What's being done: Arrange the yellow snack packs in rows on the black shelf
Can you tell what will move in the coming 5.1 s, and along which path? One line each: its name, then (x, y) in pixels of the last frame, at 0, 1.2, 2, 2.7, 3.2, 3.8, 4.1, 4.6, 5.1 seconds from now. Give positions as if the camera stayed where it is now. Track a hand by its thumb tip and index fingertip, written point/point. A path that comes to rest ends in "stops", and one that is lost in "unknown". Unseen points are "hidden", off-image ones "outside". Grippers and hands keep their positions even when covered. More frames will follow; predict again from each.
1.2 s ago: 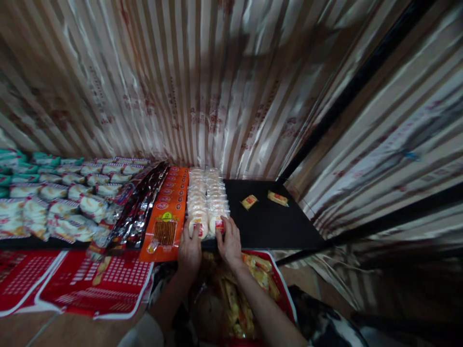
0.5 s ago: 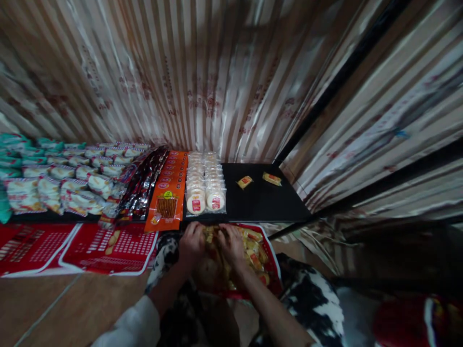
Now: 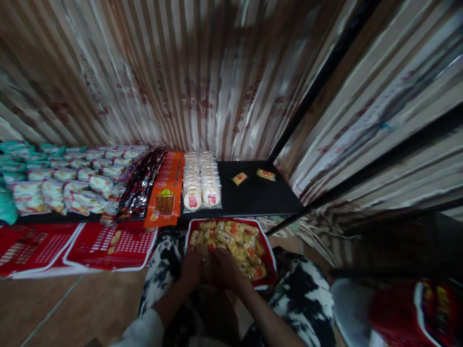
round white rice cracker pack: hidden (216, 229) (215, 210) (213, 201) (212, 199) stops
round white rice cracker pack: hidden hidden hidden hidden hidden hidden hidden (199, 242) (198, 222)
left hand: (199, 257)/(201, 247) (206, 217)/(207, 219) (209, 208)/(209, 200) (197, 208)/(193, 196) (196, 207)/(194, 196) (194, 215)/(195, 205) (193, 251)/(198, 244) (188, 247)/(192, 240) (199, 229)/(192, 214)
right hand: (215, 260)/(209, 254) (222, 229)/(219, 225) (220, 208)/(225, 198) (214, 202)/(222, 191) (213, 200)/(219, 190) (215, 209)/(217, 200) (206, 249)/(202, 242) (213, 240)/(211, 245) (209, 211)/(207, 214)

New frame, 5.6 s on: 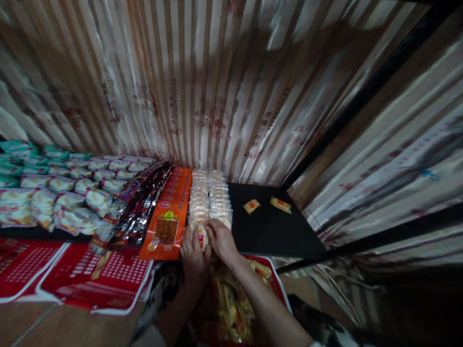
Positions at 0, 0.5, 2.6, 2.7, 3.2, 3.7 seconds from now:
round white rice cracker pack: (200, 237) (199, 237) (202, 230) (202, 227) stops
left hand: (206, 241)/(197, 227) (205, 241)/(195, 227) (210, 238)/(205, 227) (211, 239)/(203, 224) (204, 233)/(199, 216) (203, 232)/(197, 216)
right hand: (207, 226)/(202, 227) (207, 225)/(203, 225) (222, 174)/(219, 174) (238, 189)/(236, 188) (225, 215)/(233, 207) (225, 217)/(237, 208)

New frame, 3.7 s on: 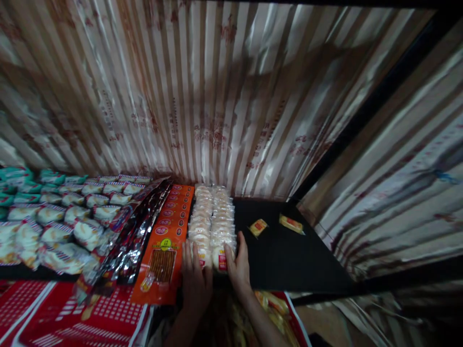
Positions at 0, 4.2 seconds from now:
round white rice cracker pack: (201, 258) (195, 275)
right hand: (227, 246)/(240, 233) (245, 203)/(235, 199)

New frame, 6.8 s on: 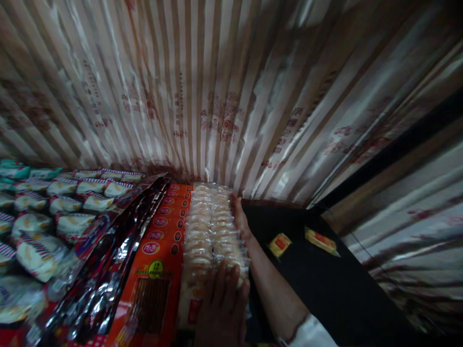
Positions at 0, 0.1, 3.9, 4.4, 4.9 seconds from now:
right hand: (239, 195)/(228, 192) (240, 195)/(228, 193) outside unknown

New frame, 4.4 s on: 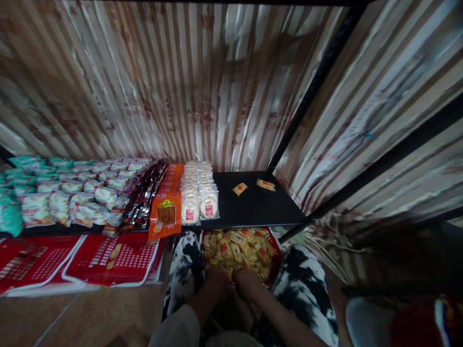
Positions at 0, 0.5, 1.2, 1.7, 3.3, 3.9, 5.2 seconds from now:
red basket of yellow snack packs: (242, 256) (242, 254) (249, 265) (250, 262) (251, 264) (244, 254) (244, 264)

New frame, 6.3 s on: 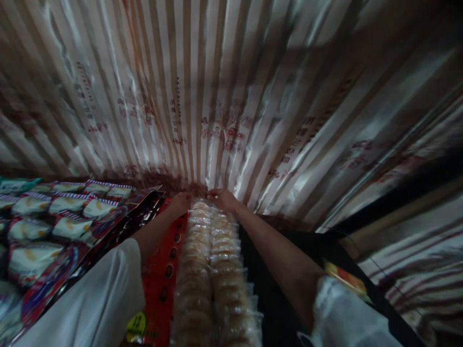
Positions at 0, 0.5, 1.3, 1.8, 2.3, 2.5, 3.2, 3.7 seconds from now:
round white rice cracker pack: (202, 204) (200, 206) (201, 206) (201, 207) (200, 210) stops
left hand: (189, 201)/(193, 201) (188, 202)/(192, 204) (189, 202)/(191, 203) (191, 209)/(193, 212) (191, 213)/(189, 218) (190, 217)/(191, 219) (187, 226)/(186, 228) (188, 222)/(183, 225)
right hand: (209, 198)/(206, 198) (208, 199)/(205, 200) (206, 202)/(205, 204) (205, 206)/(205, 204) (206, 207)/(206, 207) (205, 207)/(204, 207) (207, 213)/(207, 214) (205, 220)/(207, 221)

